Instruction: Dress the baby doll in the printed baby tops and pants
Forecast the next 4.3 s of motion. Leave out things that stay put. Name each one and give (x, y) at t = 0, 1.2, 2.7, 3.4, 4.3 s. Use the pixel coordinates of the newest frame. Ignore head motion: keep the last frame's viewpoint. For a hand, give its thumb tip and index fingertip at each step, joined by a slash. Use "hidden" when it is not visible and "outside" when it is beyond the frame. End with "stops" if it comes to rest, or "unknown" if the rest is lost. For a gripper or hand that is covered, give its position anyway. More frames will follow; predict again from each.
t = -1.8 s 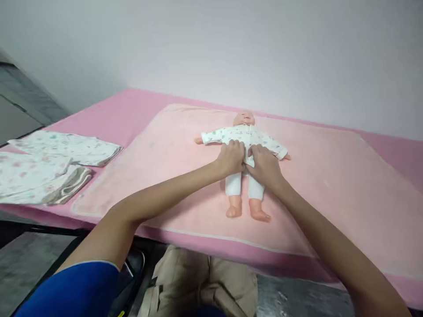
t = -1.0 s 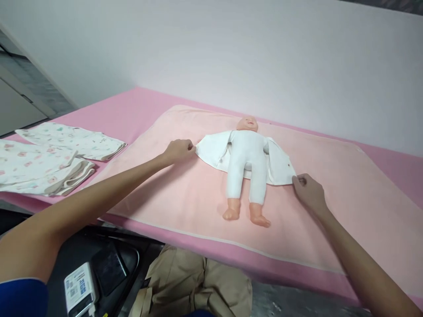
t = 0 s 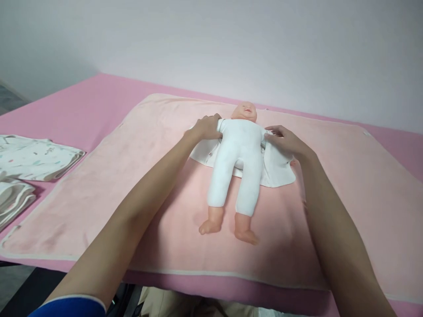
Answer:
left hand: (221, 138)/(220, 122) (222, 119)/(221, 128) (210, 175)/(209, 175) (222, 123)/(220, 124) (153, 144)/(144, 129)
right hand: (264, 136)/(266, 131) (262, 133)/(258, 131) (265, 191)/(262, 192) (266, 127)/(263, 138) (283, 193)/(283, 176)

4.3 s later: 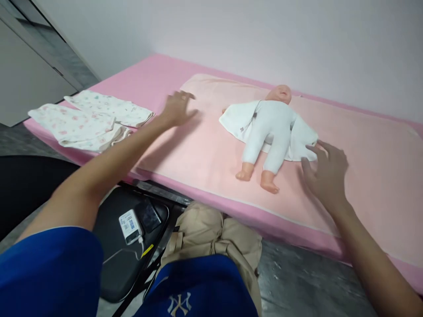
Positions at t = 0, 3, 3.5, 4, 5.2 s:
white baby pants with green print: (111, 107) hidden outside outside outside

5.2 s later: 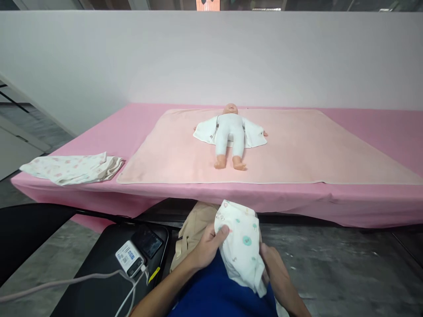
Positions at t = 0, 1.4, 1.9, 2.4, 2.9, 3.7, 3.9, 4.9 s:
white baby pants with green print: (241, 245) (273, 136) (240, 102) (237, 102) (235, 102) (246, 95) (243, 102) (244, 124)
left hand: (227, 224)/(240, 229) (239, 117)/(233, 111) (243, 60)/(236, 79) unknown
right hand: (256, 266)/(241, 251) (310, 111)/(310, 111) (249, 72)/(254, 78) unknown

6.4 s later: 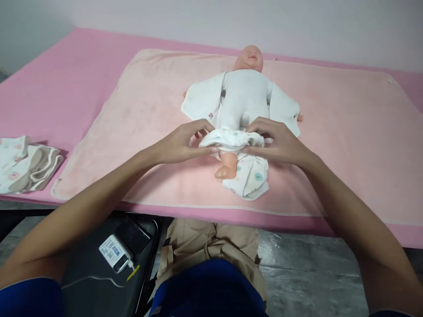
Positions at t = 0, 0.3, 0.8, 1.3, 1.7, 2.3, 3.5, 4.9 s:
white baby pants with green print: (241, 158) (244, 161) (248, 160) (247, 159) (253, 156) (256, 153) (255, 174) (257, 162)
baby doll: (243, 107) (247, 100) (247, 100) (247, 100) (247, 100) (247, 100) (248, 118) (247, 114)
left hand: (219, 153)/(215, 143) (255, 151)/(242, 139) (261, 143)/(257, 140) (257, 141)/(250, 134) (255, 143)/(251, 137) (252, 151)/(244, 148) (249, 170)/(254, 152) (248, 174)/(248, 153)
right hand: (243, 153)/(248, 143) (265, 149)/(264, 145) (268, 133)/(254, 142) (264, 163)/(246, 155) (269, 143)/(255, 146) (283, 175)/(269, 173) (267, 185)/(274, 182) (279, 145)/(275, 152)

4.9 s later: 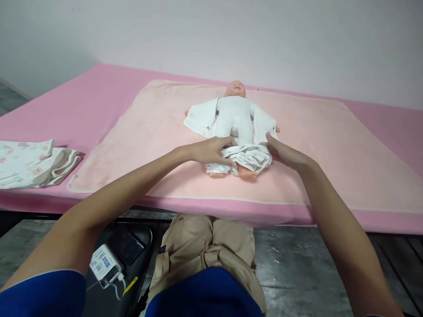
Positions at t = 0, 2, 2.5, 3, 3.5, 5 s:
white baby pants with green print: (243, 158) (236, 139) (235, 141) (232, 133) (234, 136) (237, 134)
left hand: (237, 166)/(236, 153) (226, 102)/(220, 115) (229, 96)/(225, 100) (209, 170)/(209, 158) (218, 168)/(213, 163) (237, 168)/(236, 166)
right hand: (258, 143)/(257, 152) (252, 102)/(255, 120) (243, 101)/(249, 108) (233, 169)/(226, 161) (231, 169)/(229, 163) (253, 167)/(255, 165)

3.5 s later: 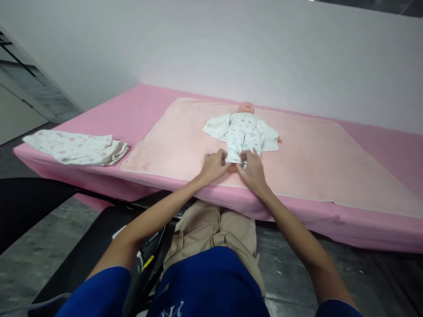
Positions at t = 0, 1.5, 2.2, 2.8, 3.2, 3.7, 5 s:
white baby pants with green print: (243, 139) (246, 138) (247, 146) (243, 149) (243, 149) (243, 149) (252, 163)
left hand: (230, 163)/(226, 159) (244, 164)/(243, 164) (243, 177)/(244, 175) (224, 142)/(227, 139) (226, 142)/(221, 144) (212, 130)/(205, 127) (227, 139)/(220, 142)
right hand: (240, 163)/(238, 158) (257, 164)/(259, 163) (269, 181)/(267, 175) (259, 151)/(256, 147) (262, 148)/(263, 152) (271, 146)/(279, 149) (260, 150)/(268, 150)

